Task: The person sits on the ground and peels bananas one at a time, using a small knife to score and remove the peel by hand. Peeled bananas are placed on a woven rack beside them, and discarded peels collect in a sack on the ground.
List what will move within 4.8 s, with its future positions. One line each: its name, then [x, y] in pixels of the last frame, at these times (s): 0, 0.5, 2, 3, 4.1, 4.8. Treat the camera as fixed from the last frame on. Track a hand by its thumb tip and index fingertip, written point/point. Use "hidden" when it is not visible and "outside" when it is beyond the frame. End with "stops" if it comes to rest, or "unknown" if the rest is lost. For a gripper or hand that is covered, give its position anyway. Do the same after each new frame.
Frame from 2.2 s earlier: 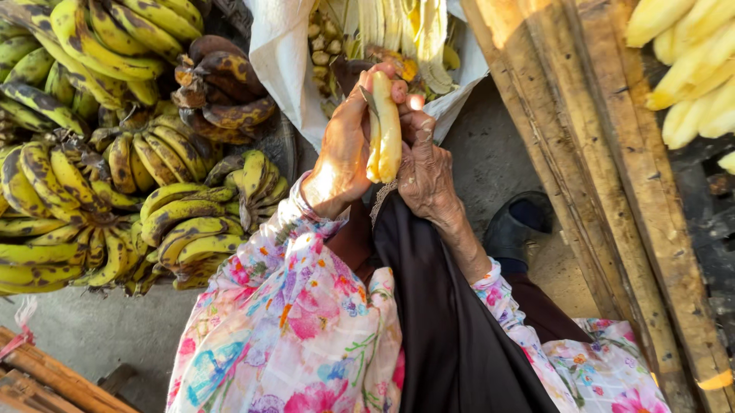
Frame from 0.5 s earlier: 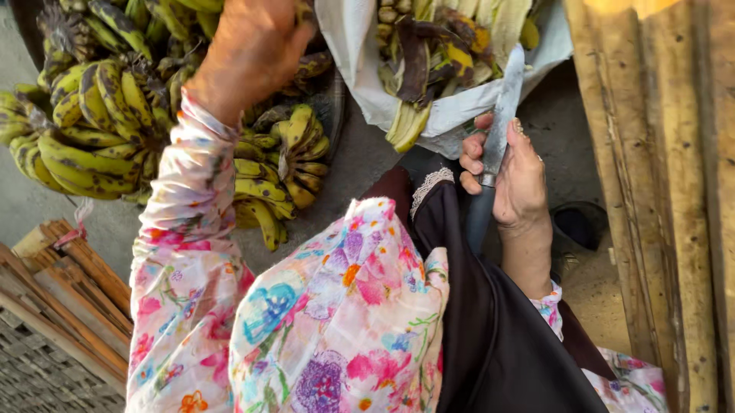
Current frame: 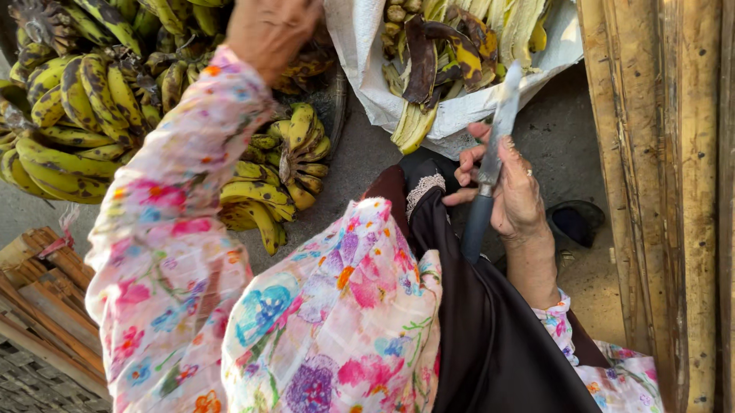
small knife with dark handle: [491, 161] [485, 137] [486, 103] [502, 104] [541, 114] [531, 115]
overripe brown banana with orange flesh: hidden [248, 11] [437, 116] [435, 71] [460, 81] [449, 90]
right hand: [508, 139]/[475, 129] [499, 132]/[470, 110] [501, 117]/[484, 99] [461, 111]/[468, 92] [499, 114]/[485, 115] [508, 108]/[497, 110]

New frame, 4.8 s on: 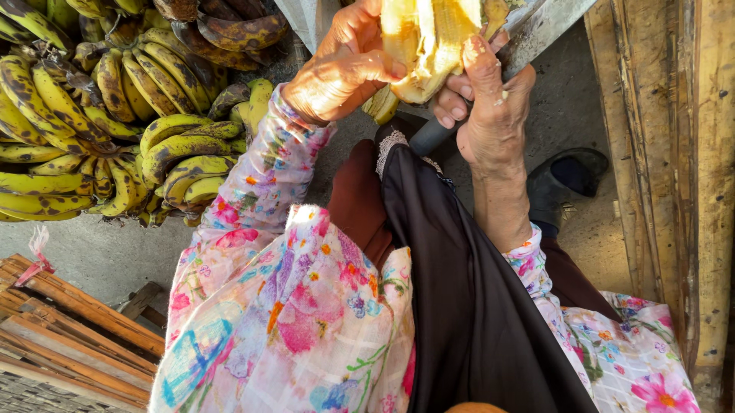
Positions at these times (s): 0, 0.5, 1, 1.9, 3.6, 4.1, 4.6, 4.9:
small knife with dark handle: [512, 57] [536, 59] [479, 36] [500, 50] [460, 74] [407, 38] [398, 69] [377, 44]
overripe brown banana with orange flesh: [413, 40] [419, 27] [366, 7] [375, 31] [373, 34] [377, 31] [381, 28] [383, 26]
left hand: [404, 72]/[418, 14] outside outside outside outside unknown
right hand: [484, 52]/[473, 55] [488, 52]/[473, 77] [444, 49]/[462, 31] [426, 64]/[432, 56] [404, 78]/[414, 61] [445, 87]/[437, 58] [425, 100]/[427, 67] [420, 95]/[422, 69]

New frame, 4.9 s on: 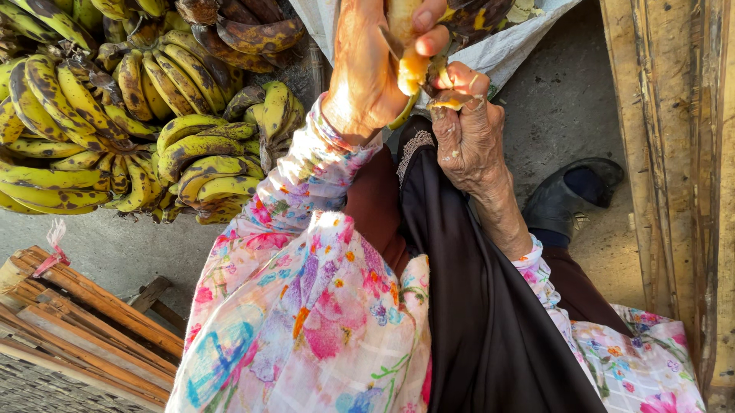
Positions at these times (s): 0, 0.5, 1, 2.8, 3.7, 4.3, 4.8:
small knife with dark handle: [399, 53] [406, 29] hidden [462, 51] [479, 70] [447, 72] [432, 62]
overripe brown banana with orange flesh: [407, 37] [420, 54] [421, 45] hidden hidden hidden hidden
overripe brown banana: hidden hidden hidden hidden [147, 34] [156, 24] [403, 43]
left hand: outside [382, 14]/[438, 11] outside/[434, 13] unknown
right hand: [439, 105]/[443, 79] [432, 93]/[440, 59] [438, 78]/[463, 33] [476, 85]/[490, 47] [484, 71]/[469, 36] [454, 71]/[438, 32] [444, 93]/[463, 28]

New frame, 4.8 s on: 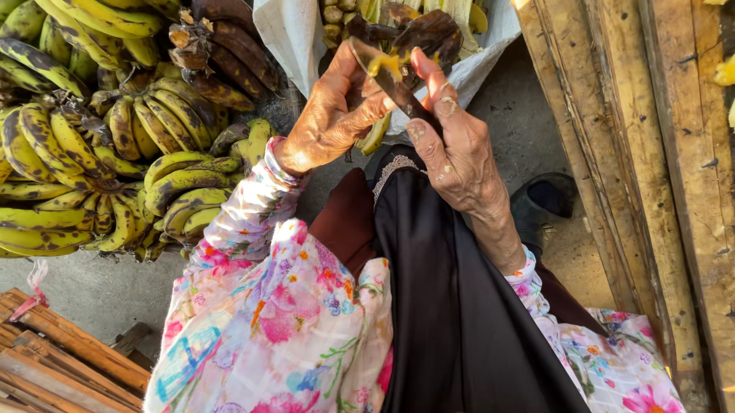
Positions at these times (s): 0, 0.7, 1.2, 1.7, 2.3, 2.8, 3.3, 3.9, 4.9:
small knife with dark handle: [404, 96] [398, 88] [415, 66] [459, 55] [415, 62] [419, 85] [460, 77] [453, 79] [383, 94]
overripe brown banana: [379, 83] [381, 97] [385, 108] [339, 17] [341, 32] [375, 59] [376, 79] [368, 66] [324, 48]
left hand: [390, 99]/[388, 64] [400, 108]/[382, 78] [404, 140]/[391, 88] [333, 17]/outside [311, 17]/outside [369, 55]/[358, 22] [378, 90]/[382, 43] [398, 86]/[378, 4] outside/[305, 5]
right hand: [416, 121]/[427, 70] [416, 114]/[416, 81] [431, 105]/[418, 90] [463, 102]/[466, 73] [417, 77]/[418, 67] [406, 85]/[425, 86] [425, 86]/[423, 89] [399, 102]/[406, 83] [401, 115]/[393, 89]

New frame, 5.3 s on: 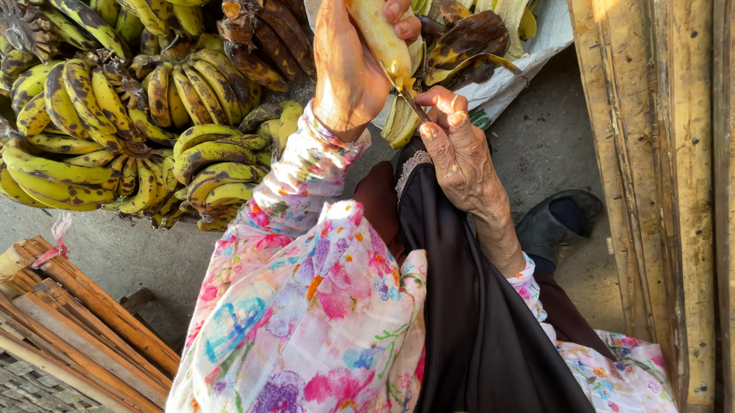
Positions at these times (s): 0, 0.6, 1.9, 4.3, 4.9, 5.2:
small knife with dark handle: [413, 103] [402, 83] [500, 58] [487, 123] [481, 96] [481, 88]
overripe brown banana: [381, 37] [402, 58] [419, 92] hidden hidden hidden
left hand: outside outside/[400, 20] [454, 83]/[470, 18] unknown
right hand: [428, 123]/[423, 97] [426, 116]/[426, 96] [494, 89]/[526, 69] [506, 111]/[466, 91] [480, 112]/[516, 58] [483, 104]/[511, 69]

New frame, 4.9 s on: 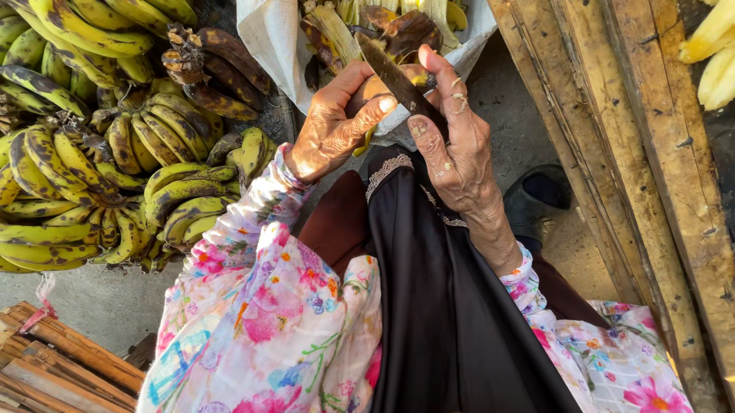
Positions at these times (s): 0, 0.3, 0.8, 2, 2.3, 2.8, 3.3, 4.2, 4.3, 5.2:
small knife with dark handle: [411, 98] [410, 90] [429, 66] [432, 103] [450, 83] [438, 108] [468, 67] [479, 67] [480, 59] [364, 96]
overripe brown banana: [393, 87] [390, 89] [378, 118] [376, 58] [383, 81] [390, 89] [381, 70] [332, 87] [312, 71] [321, 40]
left hand: [388, 103]/[393, 79] [397, 110]/[384, 72] [392, 143]/[392, 83] [379, 69]/[382, 37] [378, 93]/[391, 44] [385, 109]/[399, 68] [395, 86]/[380, 28] [327, 78]/[343, 37] [295, 53]/[320, 22] outside/[291, 0]
right hand: [413, 113]/[434, 57] [415, 104]/[434, 67] [446, 101]/[436, 84] [409, 84]/[417, 70] [416, 88]/[409, 73] [422, 80]/[428, 82] [423, 76]/[417, 65] [441, 67]/[434, 64] [440, 65]/[432, 44] [387, 114]/[383, 93]

